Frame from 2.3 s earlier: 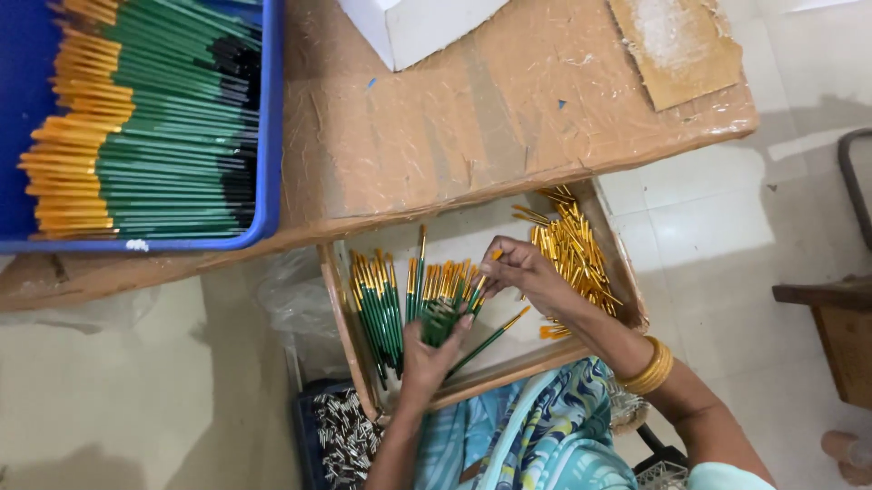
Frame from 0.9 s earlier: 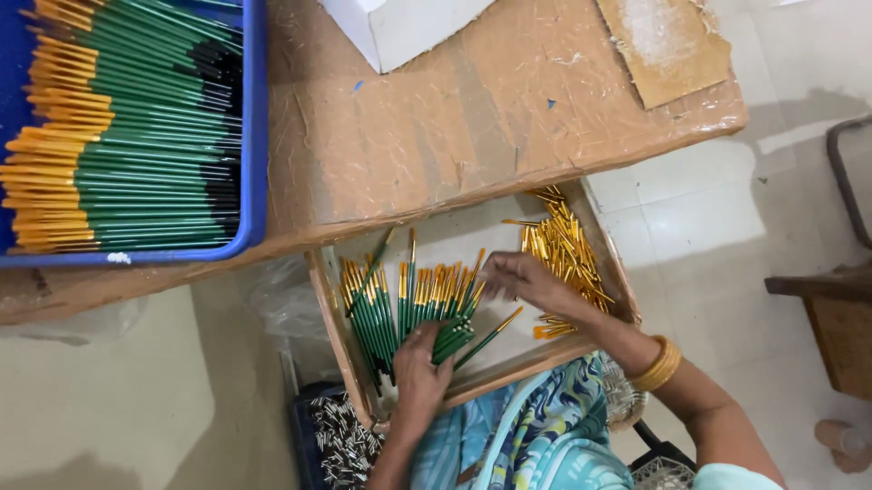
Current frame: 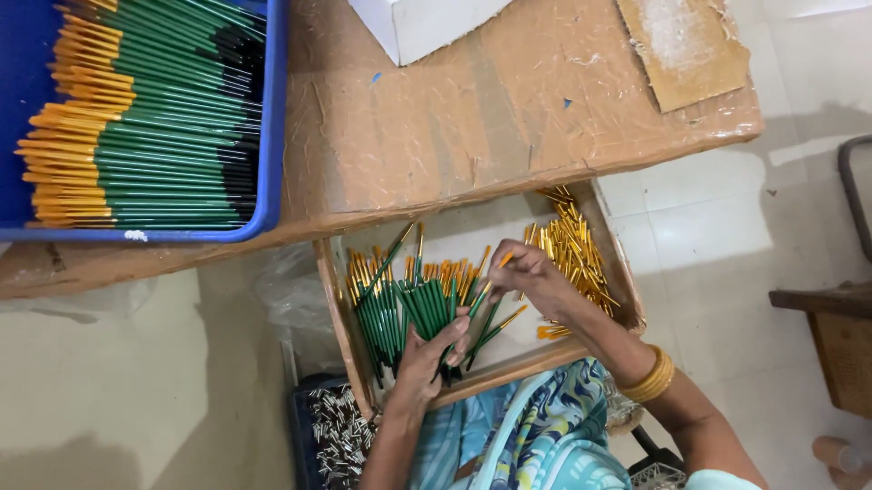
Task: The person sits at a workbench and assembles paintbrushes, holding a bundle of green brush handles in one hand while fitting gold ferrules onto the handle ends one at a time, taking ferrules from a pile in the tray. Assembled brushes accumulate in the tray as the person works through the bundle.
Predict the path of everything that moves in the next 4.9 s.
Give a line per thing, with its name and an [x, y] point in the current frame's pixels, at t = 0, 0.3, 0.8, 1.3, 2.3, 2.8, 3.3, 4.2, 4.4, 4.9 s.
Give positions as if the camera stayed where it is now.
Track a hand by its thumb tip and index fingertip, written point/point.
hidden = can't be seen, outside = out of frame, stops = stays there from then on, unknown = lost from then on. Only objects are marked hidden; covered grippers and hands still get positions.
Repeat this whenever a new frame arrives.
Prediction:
bundle of green brush handles: [433, 321] [452, 340] [419, 331] [440, 314] [433, 322] [436, 318] [456, 329] [409, 331] [421, 326] [434, 326]
green paintbrush with gold ferrule: [476, 305] [489, 320] [489, 320] hidden hidden hidden hidden hidden hidden hidden
green paintbrush with gold ferrule: hidden hidden hidden hidden hidden hidden hidden hidden [504, 237] [480, 293]
left hand: [462, 324]/[466, 311] [453, 346]/[451, 322] [438, 327]/[428, 309] [468, 318]/[472, 305] [460, 325]/[456, 309] [465, 325]/[461, 312] [467, 330]/[462, 316] [428, 327]/[415, 311] [446, 325]/[446, 308] [467, 324]/[467, 310]
right hand: [495, 270]/[495, 271] [504, 264]/[502, 261] [536, 208]/[538, 200] [507, 256]/[505, 262] [501, 254]/[496, 259] [502, 262]/[501, 267] [500, 265]/[497, 269] [546, 199]/[544, 185] [509, 230]/[507, 230] [492, 269]/[492, 272]

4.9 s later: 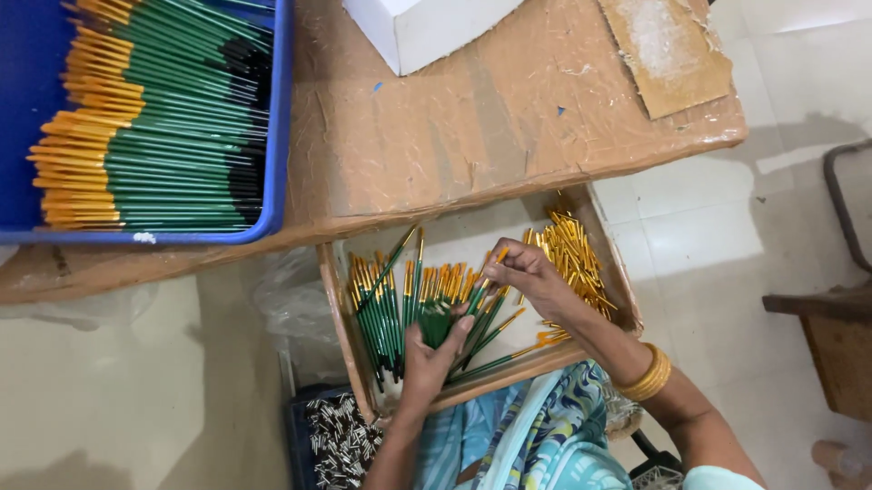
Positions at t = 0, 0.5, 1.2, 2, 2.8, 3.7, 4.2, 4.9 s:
bundle of green brush handles: [435, 327] [419, 330] [438, 319] [486, 333] [433, 319] [413, 333] [433, 320] [421, 339]
green paintbrush with gold ferrule: hidden hidden hidden hidden [479, 304] [464, 324] hidden hidden
green paintbrush with gold ferrule: hidden hidden hidden hidden hidden hidden [476, 302] [465, 322]
left hand: [467, 325]/[467, 311] [436, 340]/[436, 327] [464, 323]/[469, 310] [468, 352]/[483, 319] [461, 324]/[467, 311] [429, 345]/[432, 335] [458, 326]/[464, 315] [426, 345]/[418, 328]
right hand: [491, 270]/[491, 273] [544, 185]/[542, 164] [496, 266]/[493, 271] [538, 281]/[521, 262] [503, 266]/[497, 272] [519, 243]/[514, 231] [498, 260]/[495, 266] [463, 239]/[468, 245]

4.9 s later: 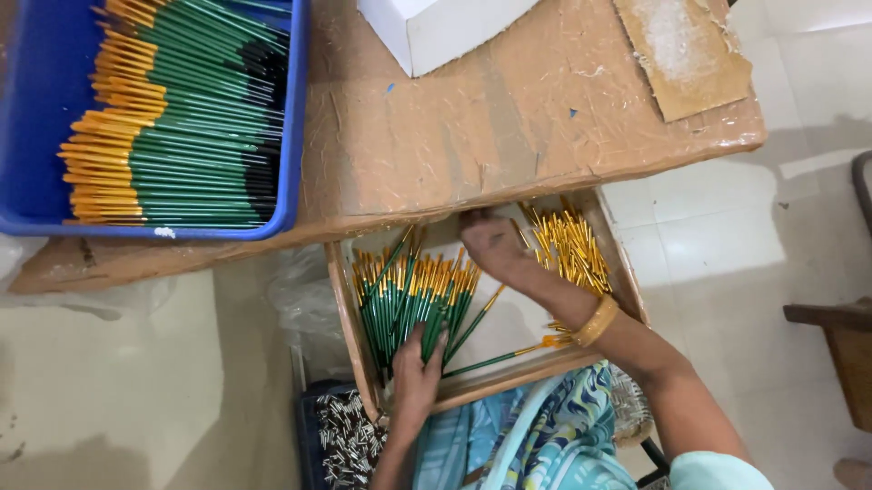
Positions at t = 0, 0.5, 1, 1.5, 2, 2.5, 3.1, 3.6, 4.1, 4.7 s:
bundle of green brush handles: [432, 335] [430, 314] [460, 332] [425, 328] [445, 318] [459, 325] [433, 322] [440, 317] [423, 337] [449, 311]
green paintbrush with gold ferrule: hidden [471, 286] [479, 307] [475, 322] hidden hidden hidden hidden hidden hidden
green paintbrush with gold ferrule: hidden hidden hidden hidden hidden hidden [495, 243] [479, 296] [491, 313] [491, 313]
left hand: [437, 340]/[429, 323] [451, 318]/[458, 305] [458, 339]/[460, 321] [440, 336]/[442, 321] [466, 328]/[473, 320] [462, 333]/[459, 320] [456, 327]/[457, 307] [468, 321]/[471, 311] [435, 334]/[437, 328] [465, 317]/[473, 305]
right hand: [476, 237]/[481, 243] [490, 244]/[488, 247] [493, 275]/[496, 283] [505, 249]/[505, 243] [503, 274]/[503, 274] [488, 276]/[489, 278] [501, 245]/[501, 246] [498, 265]/[497, 270] [536, 215]/[542, 202] [510, 252]/[505, 259]

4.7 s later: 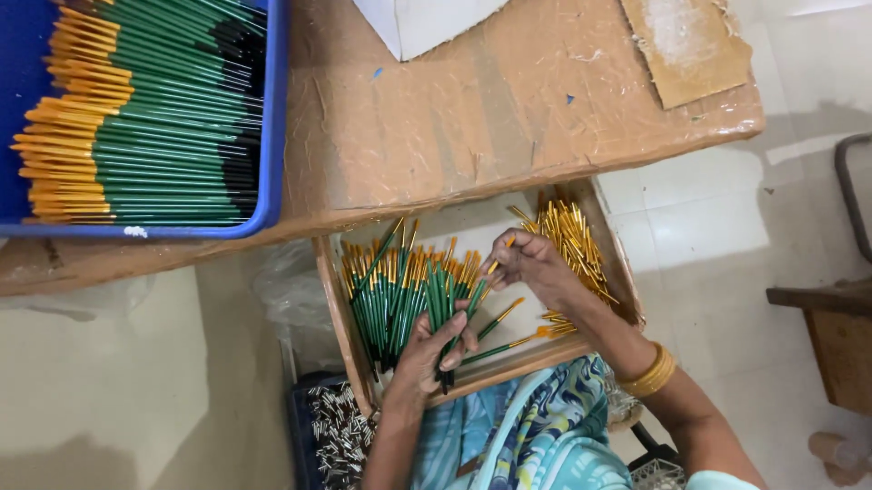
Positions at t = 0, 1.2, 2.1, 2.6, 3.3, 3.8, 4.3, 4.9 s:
bundle of green brush handles: [440, 310] [431, 314] [414, 335] [441, 312] [422, 343] [437, 320] [449, 313] [448, 339]
green paintbrush with gold ferrule: hidden [471, 300] [488, 331] [488, 331] hidden hidden hidden hidden
green paintbrush with gold ferrule: hidden hidden hidden [480, 299] [485, 330] [485, 330] hidden hidden
green paintbrush with gold ferrule: hidden hidden hidden hidden hidden [474, 306] [483, 330] hidden
left hand: [457, 317]/[465, 303] [450, 322]/[458, 308] [429, 344]/[431, 333] [458, 324]/[466, 308] [433, 341]/[434, 330] [455, 326]/[464, 307] [449, 326]/[452, 294] [456, 337]/[460, 325]
right hand: [503, 249]/[498, 255] [494, 256]/[489, 262] [527, 241]/[524, 227] [508, 254]/[503, 262] [515, 236]/[525, 227] [501, 257]/[497, 264] [520, 304]/[515, 303] [546, 283]/[546, 272]

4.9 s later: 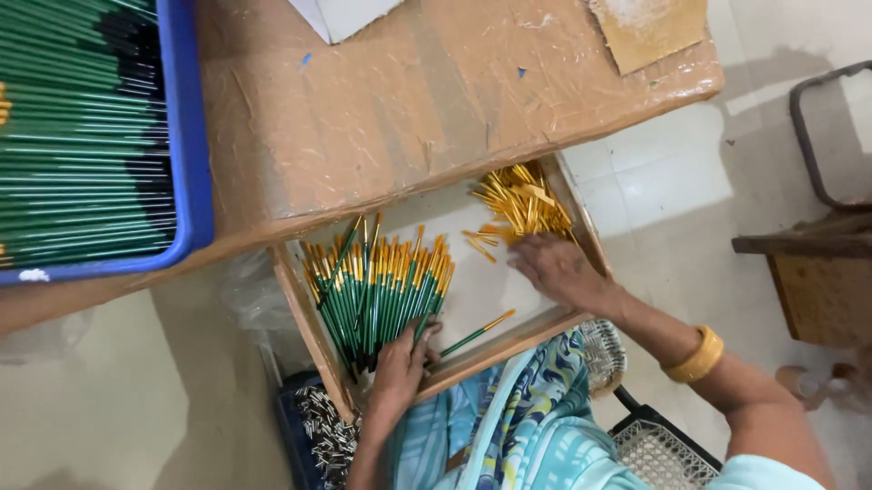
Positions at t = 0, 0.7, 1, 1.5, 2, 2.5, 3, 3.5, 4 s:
bundle of green brush handles: [420, 333] [398, 314] [399, 308] [410, 316] [419, 325] [409, 316] [418, 326] [407, 327] [437, 323]
green paintbrush with gold ferrule: hidden hidden [472, 225] [450, 300] [448, 311] hidden hidden hidden hidden
left hand: [428, 331]/[432, 317] [405, 325]/[413, 311] [416, 321]/[419, 296] [431, 323]/[439, 310] [426, 330]/[426, 316] [424, 329]/[430, 307] [437, 324]/[440, 312] [406, 340]/[404, 319] [429, 331]/[436, 313]
right hand: [515, 266]/[513, 254] [480, 237]/[466, 225] [474, 225]/[470, 221] [474, 246]/[472, 255] [474, 261]/[470, 252] [467, 248]/[463, 251] [457, 272]/[459, 280] [481, 230]/[475, 217] [470, 262]/[466, 268]

